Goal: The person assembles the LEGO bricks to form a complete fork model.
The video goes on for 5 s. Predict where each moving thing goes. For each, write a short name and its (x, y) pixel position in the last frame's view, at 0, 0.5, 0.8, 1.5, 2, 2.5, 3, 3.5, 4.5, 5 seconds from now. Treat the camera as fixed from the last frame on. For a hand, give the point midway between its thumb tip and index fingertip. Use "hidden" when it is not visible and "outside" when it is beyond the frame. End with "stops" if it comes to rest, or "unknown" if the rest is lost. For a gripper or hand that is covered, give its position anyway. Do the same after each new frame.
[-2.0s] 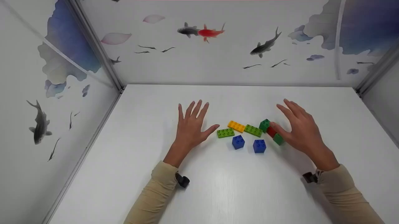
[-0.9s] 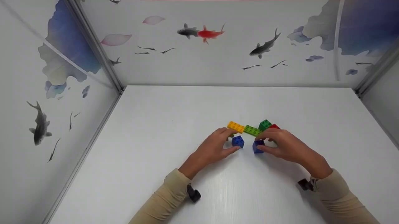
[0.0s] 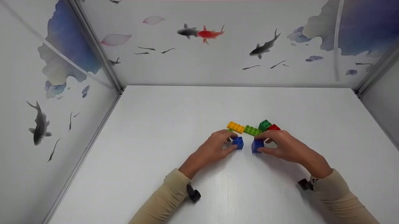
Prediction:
blue square LEGO brick: (257, 146) (252, 140) (248, 139) (242, 138) stops
right hand: (259, 146) (254, 141) (250, 141) (244, 140) stops

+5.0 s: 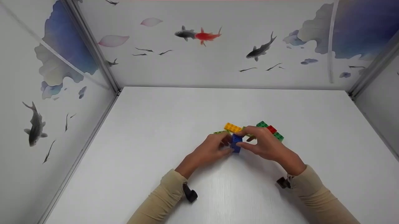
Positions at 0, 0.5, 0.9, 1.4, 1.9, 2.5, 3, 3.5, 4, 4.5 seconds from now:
blue square LEGO brick: (236, 149) (236, 149) (236, 149) (236, 149) (236, 150) (224, 128) (216, 123) stops
blue square LEGO brick: (237, 139) (237, 140) (237, 140) (237, 139) (237, 139) (224, 121) (216, 116) stops
left hand: (236, 146) (238, 144) (237, 144) (237, 145) (238, 144) (226, 126) (218, 120) (215, 121) (218, 134) (221, 135)
right hand: (240, 142) (239, 142) (239, 142) (240, 142) (241, 139) (251, 136) (256, 137) (256, 137) stops

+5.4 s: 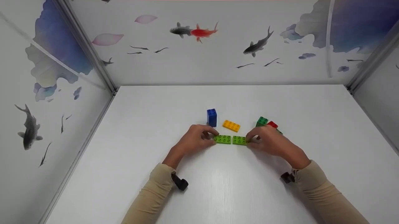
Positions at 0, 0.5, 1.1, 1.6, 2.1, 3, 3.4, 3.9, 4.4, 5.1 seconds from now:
dark green square LEGO brick: (279, 132) (279, 132) (279, 132) (279, 132) (278, 133) (275, 136) (273, 136) (265, 137) (254, 140) (248, 140)
right hand: (249, 144) (247, 146) (247, 146) (246, 144) (251, 133) (271, 129) (272, 130) (266, 135) (256, 141) (249, 141)

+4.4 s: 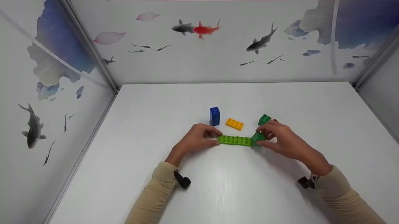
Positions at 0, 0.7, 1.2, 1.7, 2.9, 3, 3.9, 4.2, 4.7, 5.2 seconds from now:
right hand: (260, 139) (253, 139) (253, 139) (253, 140) (253, 141) (253, 140) (265, 125) (273, 124) (274, 127) (275, 127)

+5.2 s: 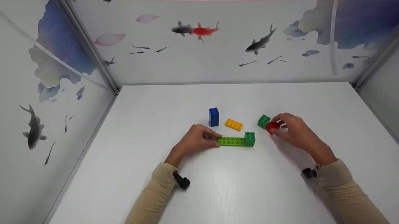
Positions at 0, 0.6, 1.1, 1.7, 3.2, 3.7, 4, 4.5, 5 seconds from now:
red square LEGO brick: (272, 126) (270, 124) (266, 122) (259, 121) (237, 130) (236, 137) stops
right hand: (274, 128) (273, 124) (268, 124) (261, 124) (240, 132) (238, 139) stops

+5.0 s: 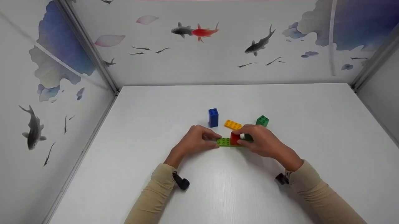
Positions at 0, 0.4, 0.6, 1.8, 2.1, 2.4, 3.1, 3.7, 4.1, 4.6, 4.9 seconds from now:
dark green square LEGO brick: (262, 121) (262, 121) (262, 121) (262, 121) (262, 121) (262, 121) (262, 121) (261, 121) (253, 119) (242, 119) (236, 121)
right hand: (239, 139) (238, 140) (238, 140) (243, 129) (254, 120) (259, 120) (263, 121) (264, 120) (257, 119) (246, 119) (241, 121)

